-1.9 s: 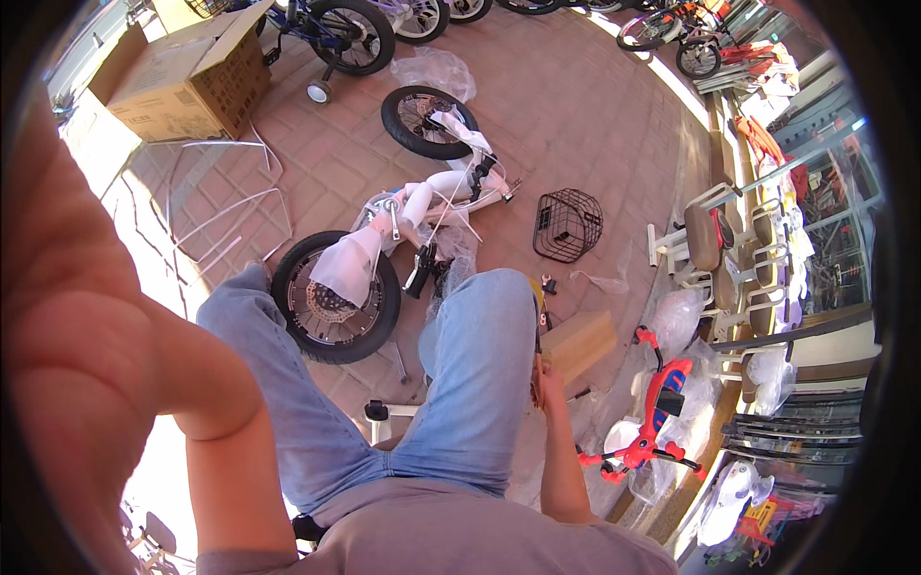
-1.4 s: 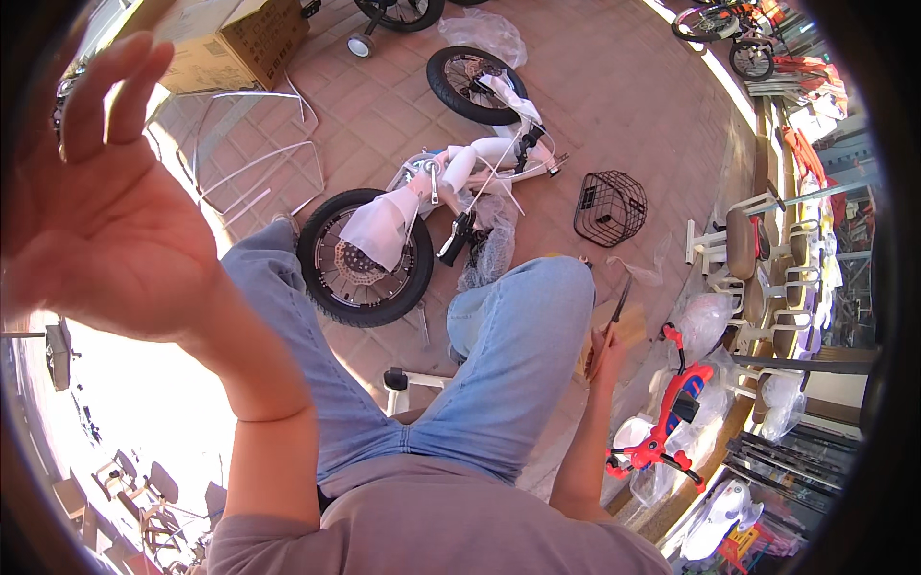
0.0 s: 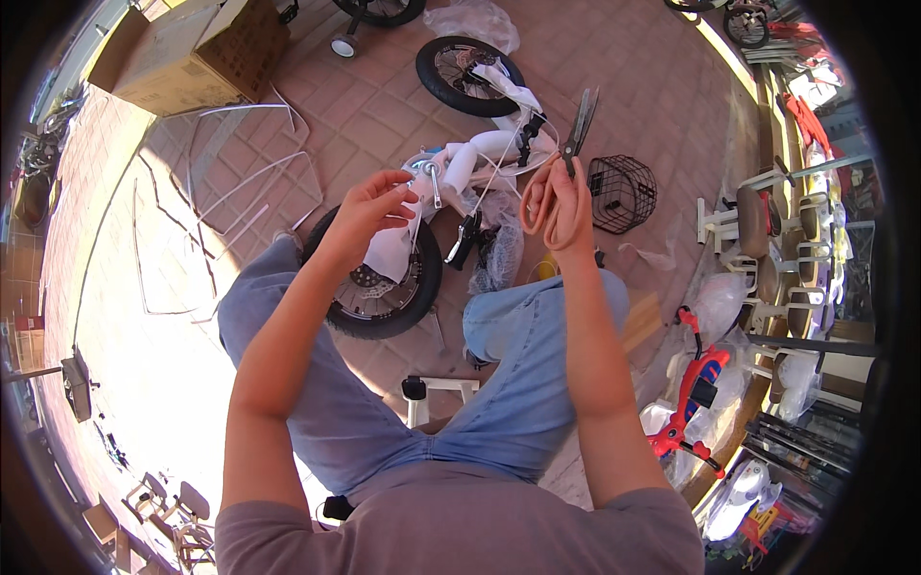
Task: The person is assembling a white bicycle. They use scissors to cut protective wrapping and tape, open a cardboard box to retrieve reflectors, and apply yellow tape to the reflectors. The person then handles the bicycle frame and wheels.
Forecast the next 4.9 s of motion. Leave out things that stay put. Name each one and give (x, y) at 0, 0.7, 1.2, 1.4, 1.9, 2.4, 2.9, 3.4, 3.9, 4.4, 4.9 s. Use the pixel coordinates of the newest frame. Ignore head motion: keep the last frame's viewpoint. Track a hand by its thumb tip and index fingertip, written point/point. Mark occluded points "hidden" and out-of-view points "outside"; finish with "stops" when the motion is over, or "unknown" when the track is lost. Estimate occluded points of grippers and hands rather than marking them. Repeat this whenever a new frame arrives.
black perforated plastic disc: (367, 273) (367, 273) (367, 273) (367, 273) (367, 273) (367, 273) (367, 273) (367, 273) (367, 273) (367, 273) (386, 273)
white foam sheet: (391, 247) (391, 247) (391, 247) (391, 247) (391, 247) (391, 247) (391, 247) (391, 247) (382, 238) (389, 223) (385, 235)
left hand: (403, 186)/(411, 179) (406, 190)/(411, 185) (409, 188)/(413, 183) (408, 188)/(413, 183) (406, 187)/(411, 182) (407, 189)/(410, 184) (410, 194)/(414, 193) (385, 171)/(386, 198) (362, 241)/(341, 236) (372, 182)/(381, 188) (385, 284)/(368, 249)
right hand: (560, 161)/(542, 175) (580, 154)/(549, 171) (583, 153)/(553, 170) (580, 150)/(550, 170) (577, 149)/(547, 169) (576, 148)/(547, 168) (582, 150)/(552, 168) (591, 151)/(561, 169) (575, 151)/(543, 169) (571, 149)/(542, 169) (562, 159)/(535, 180)

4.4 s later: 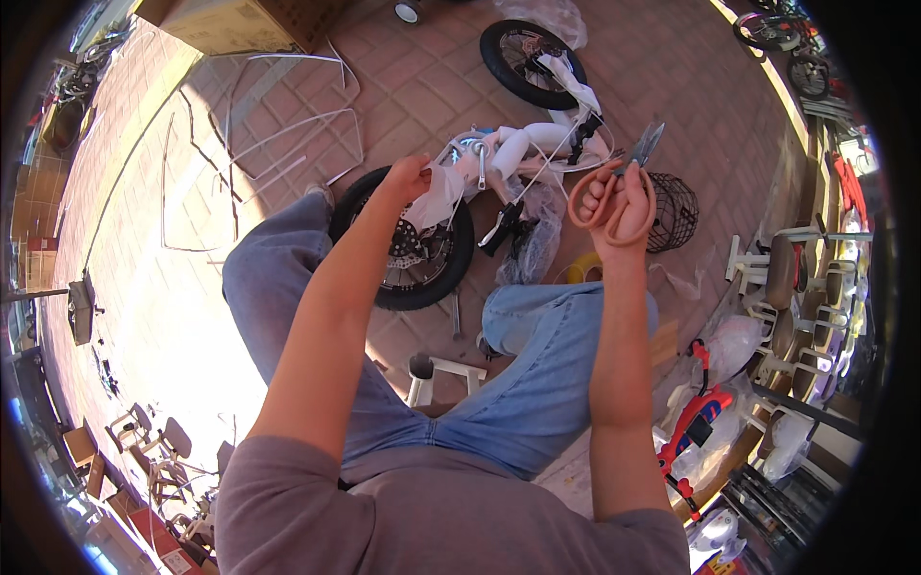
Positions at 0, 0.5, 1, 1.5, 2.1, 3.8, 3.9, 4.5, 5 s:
orange-handled scissors: (622, 183) (617, 190) (588, 195) (586, 194) (597, 200) (669, 234) (668, 233) (649, 210) (654, 201)
black perforated plastic disc: (406, 237) (423, 245) (423, 242) (412, 235) (251, 24) (228, 194) stops
left hand: (425, 151)/(433, 159) (418, 255)/(408, 217) (419, 248)/(418, 212) (421, 217)/(418, 213) (347, 166)/(370, 166) (482, 228)/(473, 211) (472, 223)/(462, 203) (420, 240)/(400, 222) (407, 221)/(404, 218)
right hand: (636, 164)/(604, 176) (627, 171)/(596, 185) (586, 178)/(570, 197) (581, 179)/(568, 198) (590, 184)/(576, 204) (681, 218)/(652, 223) (680, 217)/(653, 223) (658, 193)/(630, 207) (653, 181)/(629, 195)

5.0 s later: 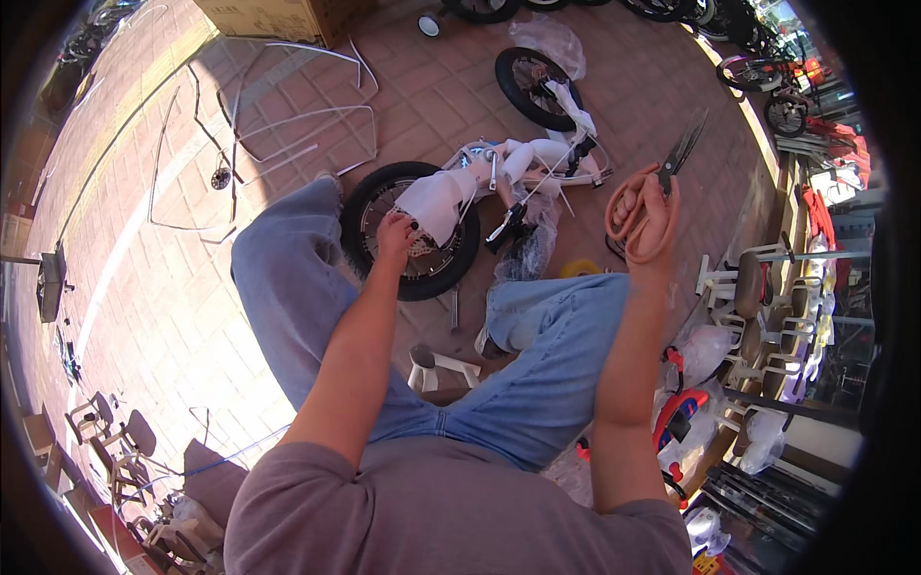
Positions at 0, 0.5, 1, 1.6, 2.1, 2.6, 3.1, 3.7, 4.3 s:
orange-handled scissors: (655, 191) (625, 204) (632, 225) (693, 219) (583, 219) (645, 205) (591, 175) (554, 178) (543, 182)
white foam sheet: (436, 201) (447, 195) (450, 174) (429, 202) (442, 215) (423, 207) (440, 218) stops
left hand: (408, 217)/(404, 215) (432, 190)/(435, 183) (436, 158)/(428, 146) (401, 171)/(394, 170) (450, 191)/(456, 184) (457, 215)/(462, 213) (448, 188)/(445, 192) (448, 183)/(447, 187) (441, 179)/(439, 180)
right hand: (655, 175)/(635, 187) (612, 192)/(606, 207) (618, 217)/(616, 234) (686, 208)/(676, 213) (571, 216)/(571, 223) (635, 201)/(628, 208) (573, 178)/(573, 185) (532, 189)/(543, 194) (525, 189)/(535, 196)

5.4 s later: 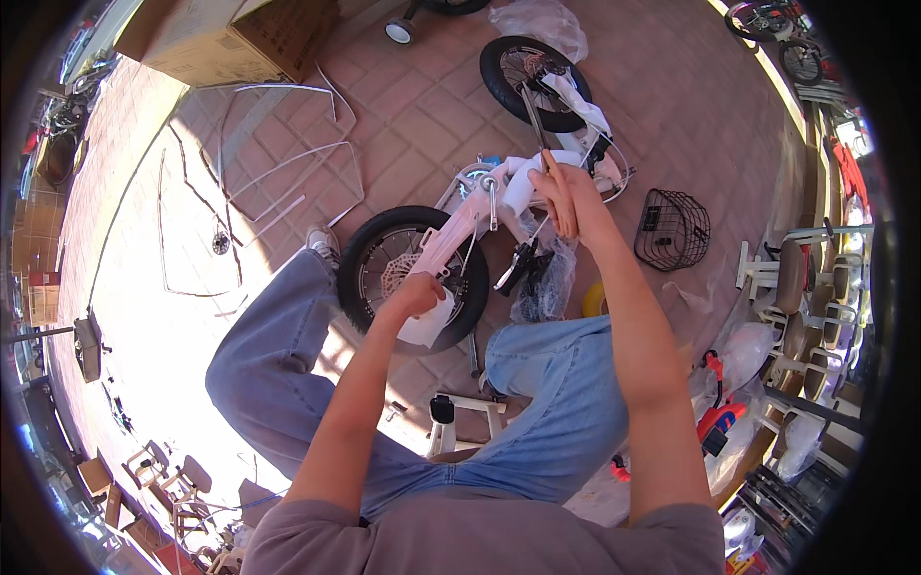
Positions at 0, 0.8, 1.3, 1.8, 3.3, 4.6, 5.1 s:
orange-handled scissors: (548, 161) (589, 227) (529, 206) (530, 207) (537, 201) (527, 198) (526, 196)
white foam sheet: (427, 319) (386, 37) (395, 68) stops
left hand: (428, 292)/(435, 288) (510, 189)/(496, 169) (515, 198)/(518, 177) (513, 204)/(519, 182) (513, 150)/(520, 158) (510, 206)/(519, 184) (511, 209)/(521, 183)
right hand: (529, 171)/(540, 192) (586, 221)/(574, 231) (528, 191)/(520, 209) (530, 187)/(519, 206) (524, 210)/(538, 190) (524, 177)/(520, 191) (519, 178)/(518, 191)

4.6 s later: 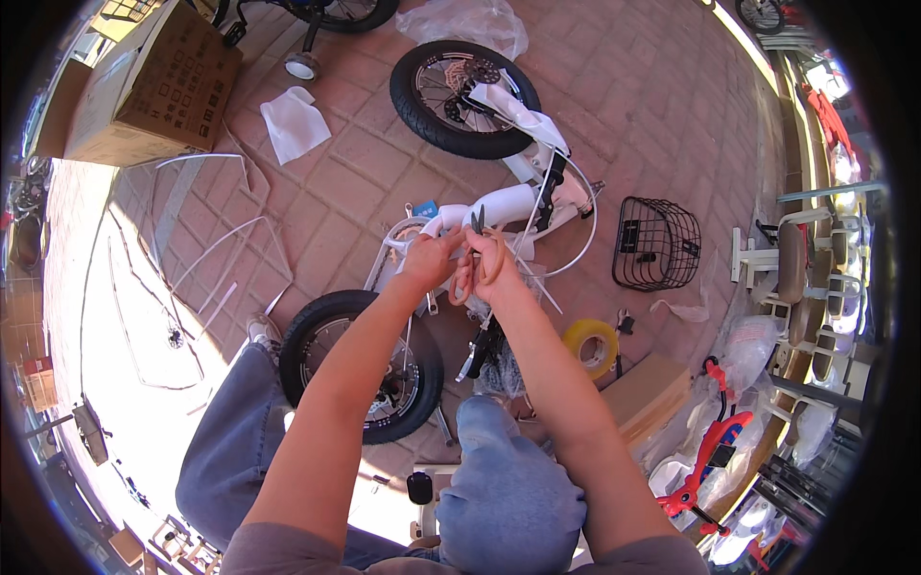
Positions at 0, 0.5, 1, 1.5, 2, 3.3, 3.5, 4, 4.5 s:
orange-handled scissors: (475, 253) (474, 248) (473, 232) (474, 237) (560, 321) (571, 330) (576, 329) (572, 327) (596, 241)
white foam tube: (489, 208) (489, 208) (489, 208) (489, 208) (489, 206) (391, 145) (327, 157) (337, 194) (342, 187)
clear plastic wrap strip: hidden hidden hidden hidden hidden (476, 228) (476, 228) (476, 228) (533, 214)
left hand: (459, 259)/(467, 230) (460, 264)/(467, 230) (459, 266)/(462, 232) (460, 266)/(464, 232) (485, 250)/(495, 216) (396, 145)/(415, 161) (329, 146)/(345, 152) (505, 215)/(514, 180) (534, 212)/(542, 209)
right hand: (467, 228)/(465, 246) (463, 228)/(464, 243) (461, 205)/(462, 225) (461, 214)/(460, 231) (572, 312)/(546, 300) (583, 322)/(561, 309) (585, 322)/(568, 306) (581, 323)/(562, 306) (569, 236)/(587, 233)

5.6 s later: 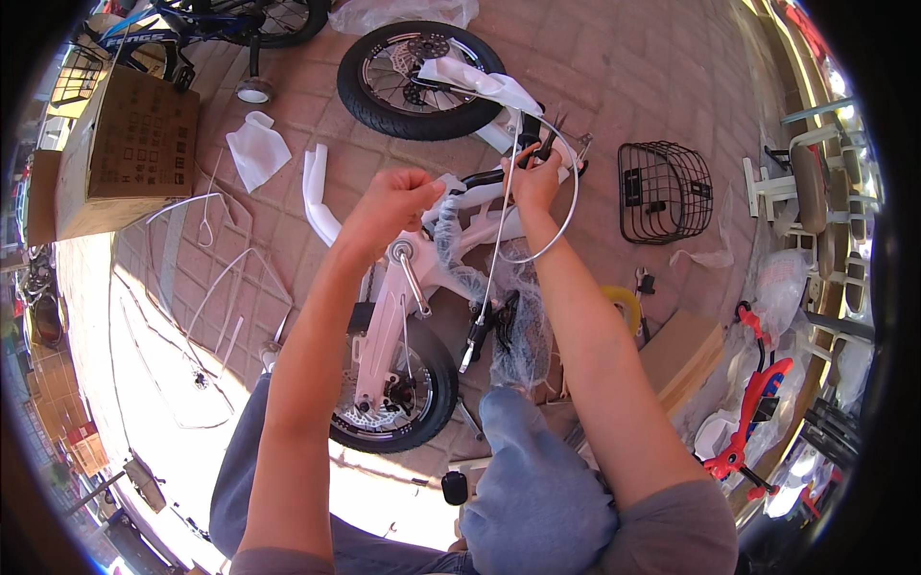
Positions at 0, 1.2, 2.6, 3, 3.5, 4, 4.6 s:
orange-handled scissors: (543, 155) (544, 145) (549, 231) (535, 226) (562, 267) (575, 300) (573, 324)
clear plastic wrap strip: (449, 230) (151, 198) (258, 76) stops
black handlebar with cables: (446, 218) (443, 239) (442, 218) (449, 215) (472, 223) (450, 224) (449, 235)
left hand: (438, 184)/(428, 203) (140, 219)/(144, 217) (444, 228)/(441, 198) (456, 238)/(457, 203) (482, 237)/(477, 225) (473, 226)/(460, 223) (474, 352)/(468, 337)
right hand: (502, 159)/(546, 150) (525, 152)/(545, 149) (531, 237)/(552, 224) (508, 237)/(524, 221) (544, 265)/(553, 257) (567, 294)/(572, 285) (553, 318)/(566, 308)

